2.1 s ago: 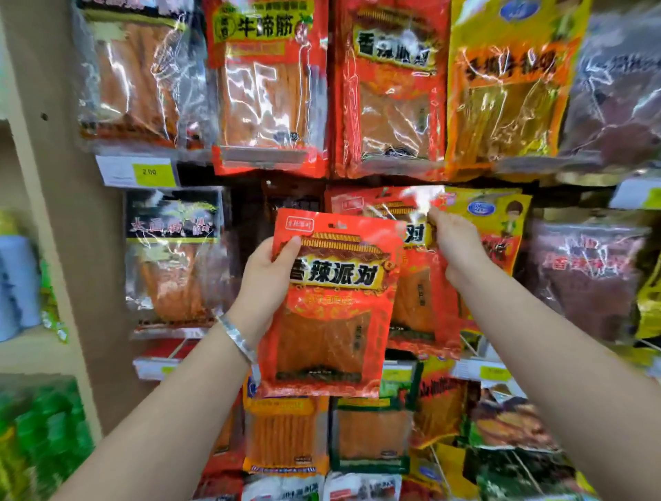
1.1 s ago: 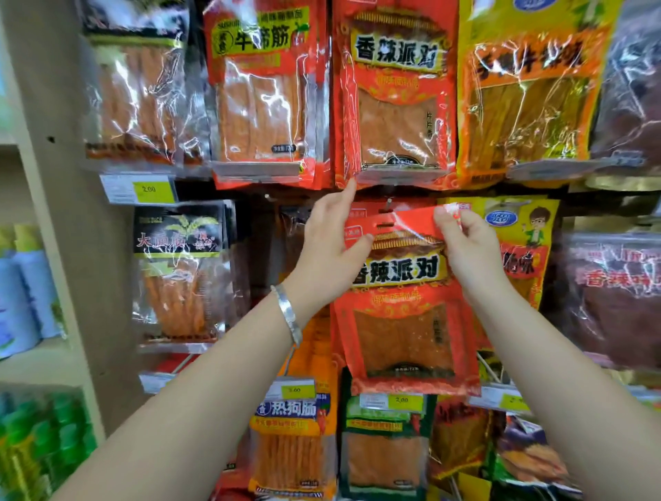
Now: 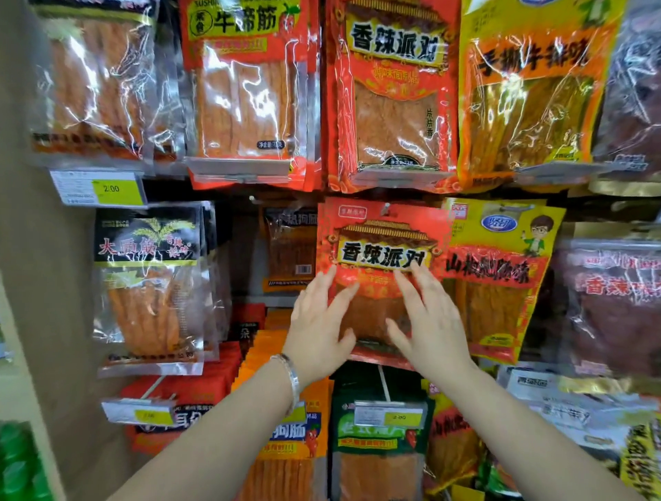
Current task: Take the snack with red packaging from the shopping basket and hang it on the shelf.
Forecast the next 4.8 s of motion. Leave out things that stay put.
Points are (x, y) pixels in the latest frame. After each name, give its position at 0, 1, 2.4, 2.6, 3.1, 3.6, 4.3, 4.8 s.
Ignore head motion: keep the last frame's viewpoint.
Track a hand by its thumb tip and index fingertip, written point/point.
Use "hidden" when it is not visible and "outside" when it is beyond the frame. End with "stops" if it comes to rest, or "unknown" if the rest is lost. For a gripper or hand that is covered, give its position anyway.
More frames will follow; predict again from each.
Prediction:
red snack packet: (380, 281) (354, 281) stops
left hand: (350, 327)/(356, 280) (287, 434)/(301, 412) unknown
right hand: (391, 321)/(399, 273) (366, 435)/(362, 426) outside outside outside outside outside outside

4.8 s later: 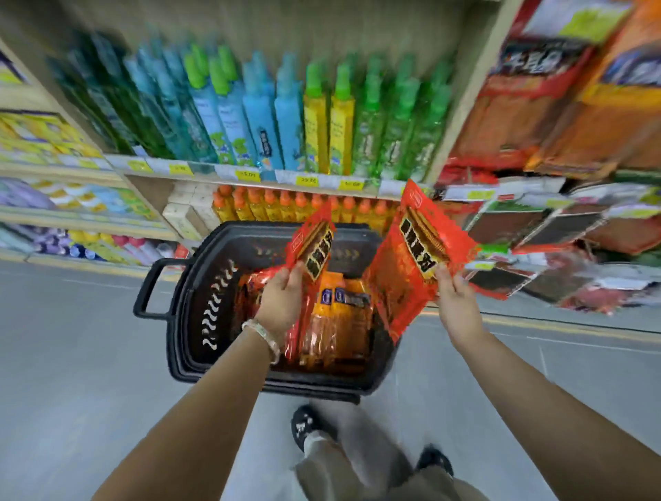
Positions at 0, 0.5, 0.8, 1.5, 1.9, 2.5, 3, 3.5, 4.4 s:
red snack packet: (310, 258) (635, 238) outside outside outside outside outside outside outside
red snack packet: (413, 258) outside outside outside outside outside hidden hidden hidden
left hand: (299, 261)/(307, 274) (641, 145)/(623, 167) outside outside outside outside unknown
right hand: (438, 263)/(440, 265) outside outside outside outside outside unknown

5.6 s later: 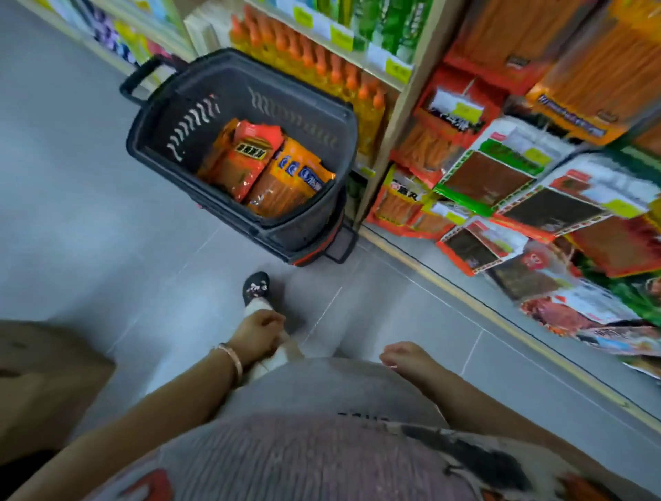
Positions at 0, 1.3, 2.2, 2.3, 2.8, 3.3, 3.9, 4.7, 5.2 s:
red snack packet: (246, 160) (234, 141) (201, 119) (202, 126) (193, 115) (224, 56) outside hidden outside
red snack packet: hidden hidden (255, 150) (255, 150) (255, 149) (313, 102) outside hidden outside
left hand: (279, 326)/(284, 324) (202, 146)/(206, 145) (205, 142)/(206, 147) (200, 140)/(202, 151) (192, 122)/(196, 136) (223, 58)/(232, 87) outside unknown
right hand: (384, 361)/(383, 360) (257, 164)/(267, 171) (274, 147)/(279, 157) (269, 147)/(275, 159) (271, 156)/(271, 157) (336, 105)/(324, 124) outside unknown

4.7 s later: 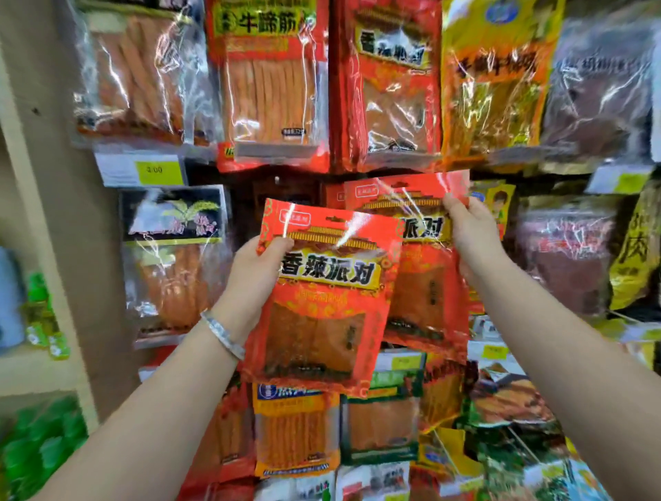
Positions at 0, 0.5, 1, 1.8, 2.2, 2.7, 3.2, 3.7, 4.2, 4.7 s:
red snack packet: (323, 297) (346, 285) (388, 281) (389, 254) (374, 257) (370, 246) (379, 252) stops
red snack packet: (415, 263) (412, 262) (386, 190) hidden hidden hidden hidden hidden hidden hidden
left hand: (291, 238)/(300, 239) (316, 234)/(323, 233) (354, 229)/(338, 206) (366, 223)/(365, 178) (345, 293)/(356, 269) (351, 298)/(357, 268) (319, 476)/(334, 465) unknown
right hand: (442, 194)/(433, 204) (416, 206)/(418, 211) (428, 204)/(429, 205) (419, 195)/(433, 191) (393, 286)/(397, 247) (387, 279)/(387, 237) (390, 473)/(388, 454) unknown

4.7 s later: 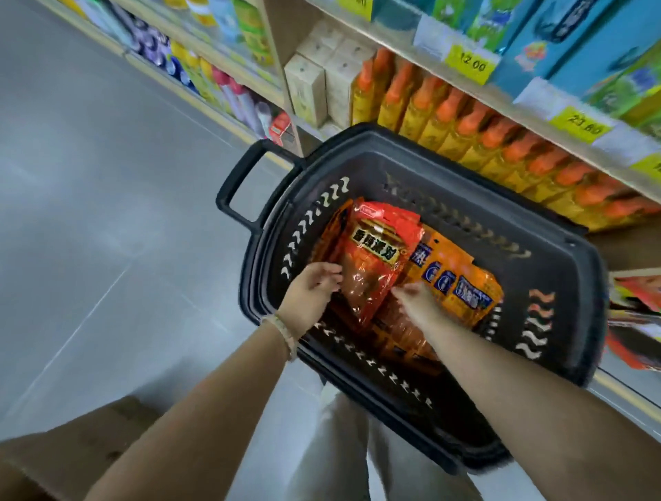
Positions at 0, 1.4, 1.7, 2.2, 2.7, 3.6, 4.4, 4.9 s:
red snack packet: (372, 260) (328, 270) (324, 261) (409, 260) outside hidden hidden hidden
red snack packet: hidden (379, 255) (389, 265) (537, 310) outside hidden hidden hidden
left hand: (333, 278)/(341, 272) (318, 267)/(313, 271) (322, 272)/(314, 263) (410, 248)/(394, 272) unknown
right hand: (391, 285)/(398, 289) (387, 254)/(401, 263) (404, 270)/(418, 268) (578, 342)/(546, 332) unknown

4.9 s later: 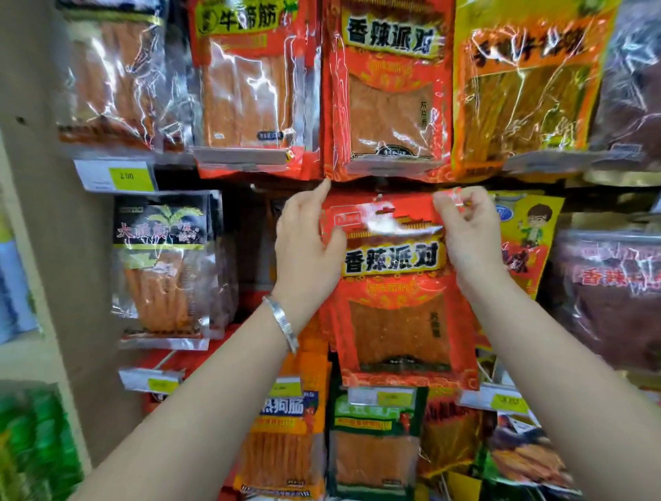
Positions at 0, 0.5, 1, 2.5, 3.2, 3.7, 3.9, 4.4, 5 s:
red snack packet: (398, 289) (387, 279) (372, 272) hidden hidden hidden hidden hidden hidden
left hand: (336, 223)/(321, 179) (365, 218)/(347, 166) (346, 301)/(345, 267) unknown
right hand: (437, 191)/(447, 207) (423, 196)/(435, 211) (388, 300)/(392, 265) unknown

